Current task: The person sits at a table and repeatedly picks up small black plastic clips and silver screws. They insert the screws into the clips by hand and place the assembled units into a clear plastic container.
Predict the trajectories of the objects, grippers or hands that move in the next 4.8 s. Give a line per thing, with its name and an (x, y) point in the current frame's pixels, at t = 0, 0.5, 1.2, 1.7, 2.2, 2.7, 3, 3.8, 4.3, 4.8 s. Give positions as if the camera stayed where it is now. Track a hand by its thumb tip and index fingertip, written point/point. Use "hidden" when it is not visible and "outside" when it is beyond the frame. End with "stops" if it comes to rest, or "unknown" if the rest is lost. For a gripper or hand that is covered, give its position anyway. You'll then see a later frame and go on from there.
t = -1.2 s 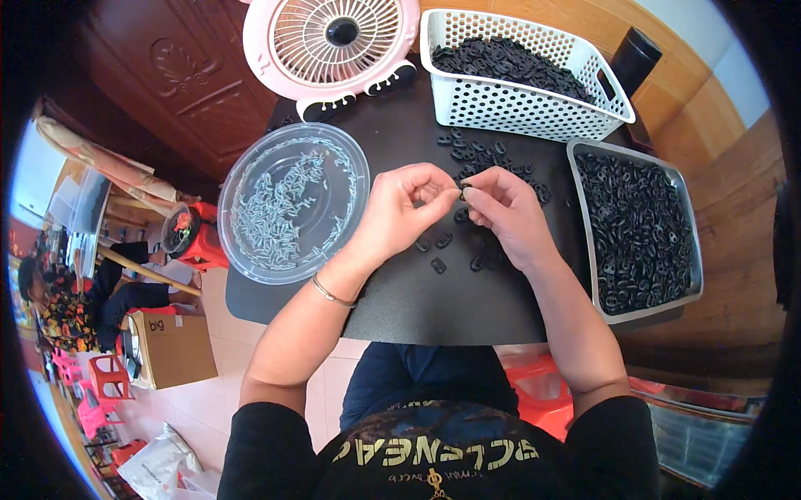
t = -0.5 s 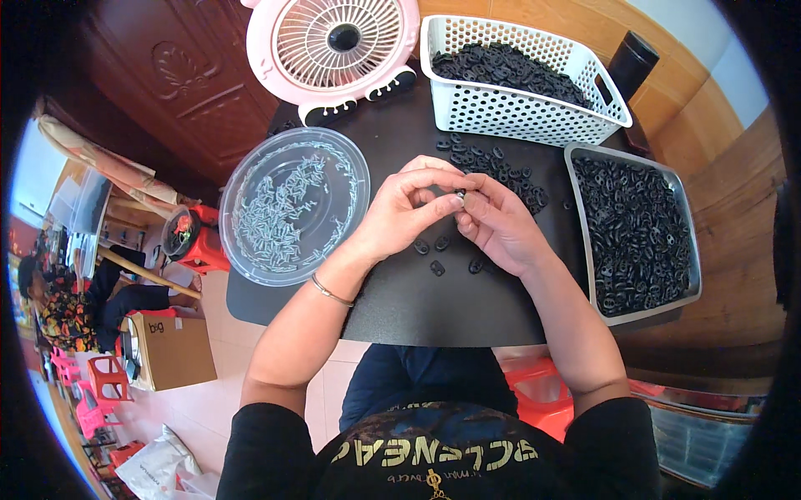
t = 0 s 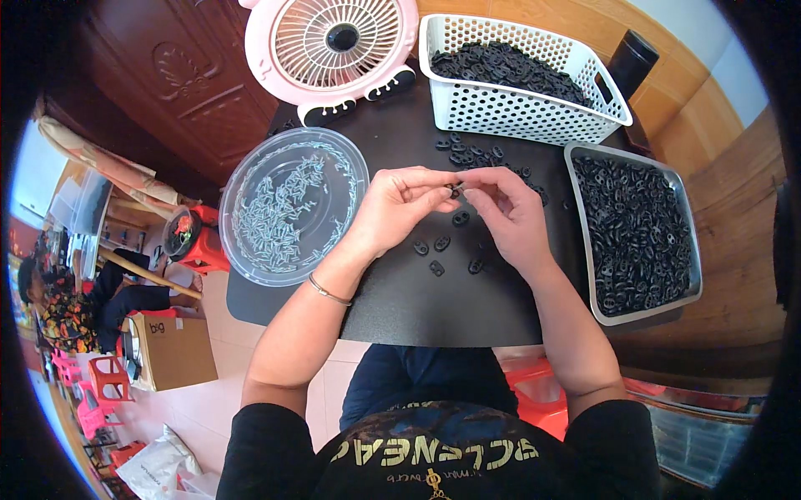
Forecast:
small black plastic clip insert: (456, 190) (457, 192) (458, 193) (460, 186) (487, 172) (474, 175) (479, 175) (466, 186) stops
black oval plastic clip shell: (461, 219) (461, 219) (461, 219) (461, 219) (459, 217) (447, 212) (448, 206) (453, 185) stops
left hand: (448, 192)/(456, 180) (449, 193)/(447, 185) (448, 197)/(440, 183) (452, 186)/(451, 181) (462, 225)/(465, 209) (447, 219)/(450, 205) (446, 213)/(447, 198) (439, 183)/(443, 173) (439, 184)/(445, 168) (442, 185)/(448, 169)
right hand: (471, 192)/(466, 177) (473, 195)/(470, 184) (467, 199)/(468, 193) (465, 191)/(464, 179) (494, 170)/(490, 165) (482, 180)/(476, 170) (487, 174)/(477, 172) (475, 187)/(464, 178) (468, 193)/(463, 179) (468, 194)/(467, 183)

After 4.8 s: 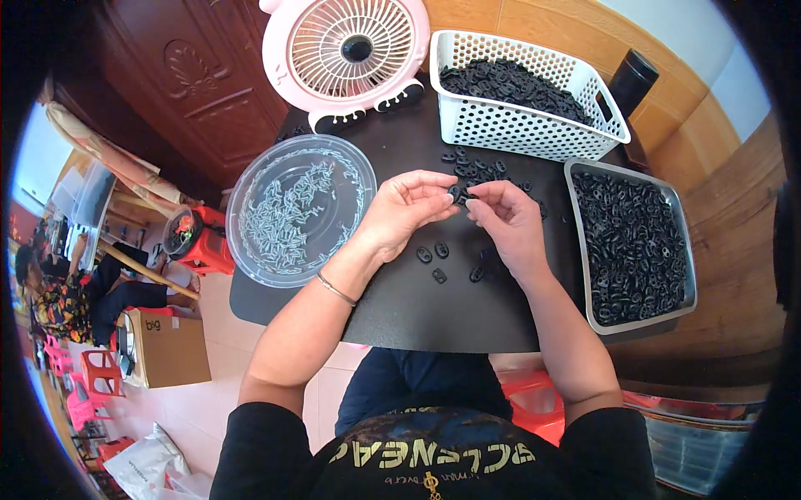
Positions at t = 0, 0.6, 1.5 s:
left hand: (446, 196)/(453, 181) (453, 205)/(459, 186) (456, 210)/(463, 194)

